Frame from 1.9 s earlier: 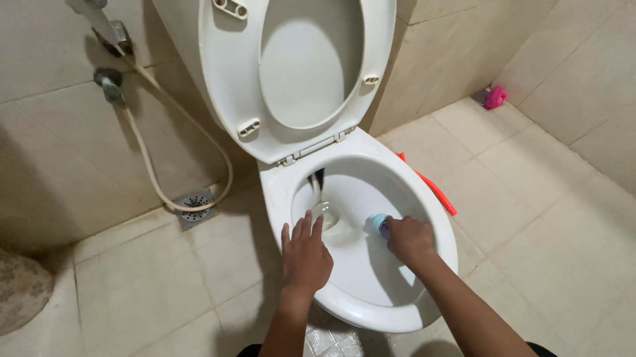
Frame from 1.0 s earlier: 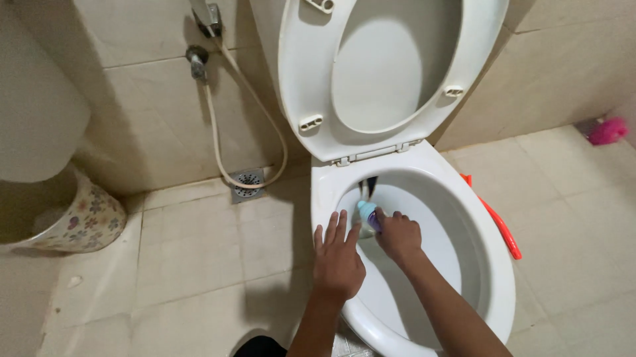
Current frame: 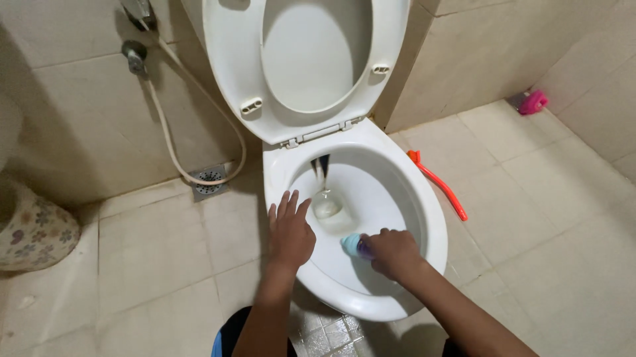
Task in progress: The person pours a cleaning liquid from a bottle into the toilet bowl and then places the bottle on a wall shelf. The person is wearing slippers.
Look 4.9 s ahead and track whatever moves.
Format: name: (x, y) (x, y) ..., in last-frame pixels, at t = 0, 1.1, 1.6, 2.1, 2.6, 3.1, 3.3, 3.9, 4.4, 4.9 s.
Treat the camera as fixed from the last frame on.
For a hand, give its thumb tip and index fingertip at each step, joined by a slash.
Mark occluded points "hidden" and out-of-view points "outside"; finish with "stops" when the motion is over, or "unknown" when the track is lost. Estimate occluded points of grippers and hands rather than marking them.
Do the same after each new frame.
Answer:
light blue cleaner bottle with purple label: (368, 248) (355, 263) (339, 234) (327, 201) (327, 195) (325, 190) (324, 198) (325, 191) (326, 195) (331, 205)
left hand: (302, 224)/(307, 201) (302, 218)/(303, 193) (303, 216)/(302, 187) (300, 217)/(302, 186) (298, 214)/(300, 185) (297, 213)/(300, 184) stops
right hand: (379, 261)/(365, 240) (366, 282)/(348, 253) (343, 251)/(332, 226) (329, 216)/(325, 195) (328, 210)/(324, 184) (327, 204)/(323, 180) (327, 214)/(320, 190) (328, 206)/(324, 183) (328, 210)/(321, 188) (335, 221)/(327, 198)

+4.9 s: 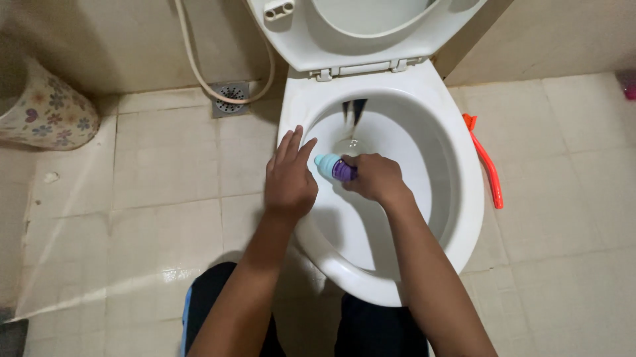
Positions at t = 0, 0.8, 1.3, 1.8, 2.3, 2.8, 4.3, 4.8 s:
light blue cleaner bottle with purple label: (346, 171) (353, 186) (347, 183) (390, 228) (384, 237) (428, 192) (346, 179) (340, 181)
right hand: (346, 190)/(344, 161) (356, 208)/(350, 180) (348, 203)/(342, 173) (398, 250)/(392, 225) (383, 261)/(389, 236) (421, 199)/(424, 191) (348, 195)/(344, 164) (340, 198)/(337, 164)

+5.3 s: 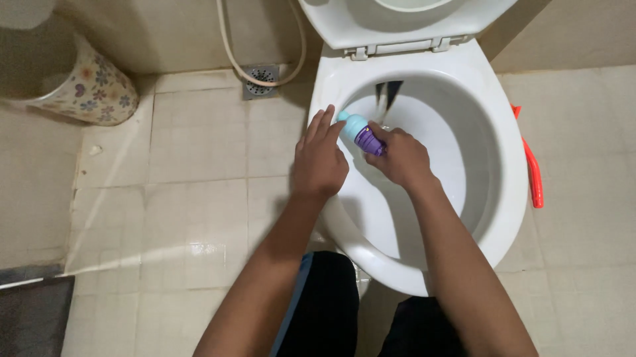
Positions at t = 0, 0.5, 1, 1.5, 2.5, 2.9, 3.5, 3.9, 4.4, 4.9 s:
light blue cleaner bottle with purple label: (371, 142) (369, 150) (374, 155) (378, 152) (371, 158) (369, 179) (368, 174) (372, 182) (383, 206) (411, 199)
left hand: (334, 150)/(342, 123) (335, 148)/(343, 120) (339, 150)/(346, 123) (345, 148)/(348, 122) (349, 148)/(350, 123) (349, 146)/(350, 123) (350, 145)/(351, 122) (349, 146)/(352, 124) stops
right hand: (367, 160)/(371, 123) (368, 170)/(366, 136) (372, 173)/(369, 141) (376, 172)/(375, 142) (371, 178)/(369, 144) (366, 198)/(367, 160) (367, 191)/(365, 154) (371, 200)/(368, 163) (387, 226)/(376, 189) (401, 214)/(418, 179)

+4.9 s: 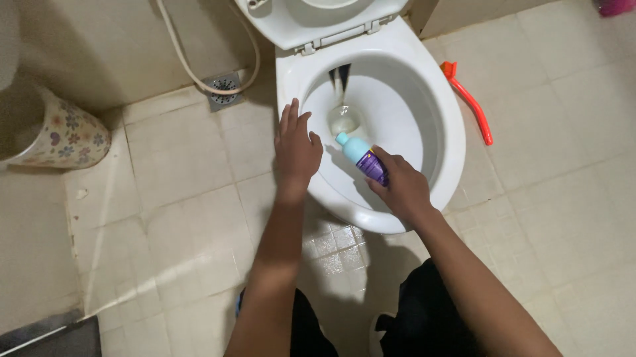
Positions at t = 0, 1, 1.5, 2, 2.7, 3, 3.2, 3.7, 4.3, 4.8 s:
light blue cleaner bottle with purple label: (374, 167) (404, 157) (380, 149) (374, 147) (372, 151) (368, 160) (370, 164) (366, 162) (370, 169) (368, 136)
left hand: (311, 134)/(308, 114) (307, 136)/(313, 114) (318, 145)/(313, 121) (356, 172)/(352, 124) (382, 160)/(354, 112) (376, 172)/(367, 122) (373, 177)/(374, 126) (363, 178)/(372, 132) (366, 180)/(384, 150) (365, 147)/(377, 115)
right hand: (367, 182)/(376, 147) (396, 172)/(414, 136) (374, 164)/(392, 127) (366, 163)/(386, 123) (366, 186)/(393, 125) (410, 156)/(430, 120) (421, 158)/(437, 121) (417, 147)/(443, 107) (410, 137)/(438, 99) (422, 140)/(435, 101)

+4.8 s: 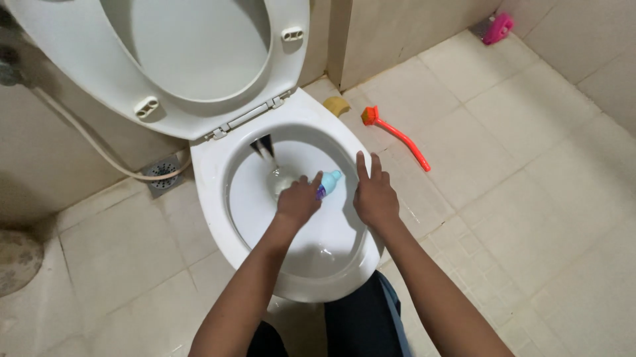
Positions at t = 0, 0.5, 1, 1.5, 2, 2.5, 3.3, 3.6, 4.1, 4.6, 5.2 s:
light blue cleaner bottle with purple label: (316, 192) (314, 195) (319, 210) (320, 214) (320, 223) (309, 226) (277, 164) (280, 169) (313, 220) (296, 246) (304, 179)
left hand: (316, 203)/(319, 172) (311, 201)/(324, 177) (318, 217)/(331, 192) (317, 224)/(332, 196) (317, 230)/(336, 205) (311, 240)/(324, 211) (279, 163)/(285, 143) (288, 178)/(285, 148) (314, 227)/(327, 199) (300, 262)/(309, 235) (310, 188)/(307, 156)

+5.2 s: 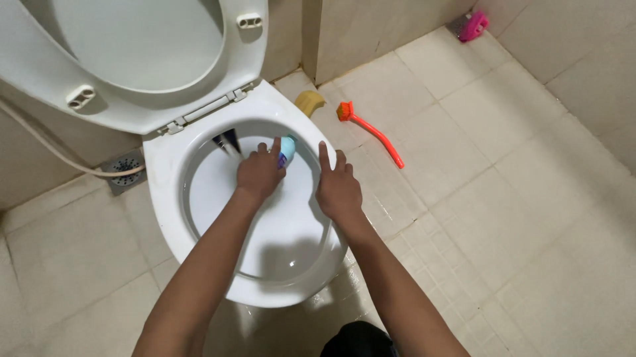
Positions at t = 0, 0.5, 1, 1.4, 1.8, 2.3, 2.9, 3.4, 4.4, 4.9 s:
light blue cleaner bottle with purple label: (275, 165) (292, 196) (283, 181) (283, 179) (275, 168) (227, 174) (242, 222) (247, 203) (246, 218) (251, 224)
left hand: (281, 175)/(280, 141) (294, 202)/(307, 174) (287, 190)/(294, 158) (286, 186)/(287, 153) (281, 177)/(284, 144) (239, 181)/(212, 151) (252, 232)/(243, 197) (259, 209)/(270, 195) (256, 226)/(255, 201) (265, 230)/(243, 205)
right hand: (325, 183)/(325, 143) (321, 183)/(324, 147) (319, 189)/(321, 153) (321, 186)/(322, 148) (322, 184)/(323, 148) (323, 183)/(324, 147) (314, 208)/(328, 166) (312, 212)/(330, 169) (313, 213)/(330, 171) (310, 214)/(316, 181)

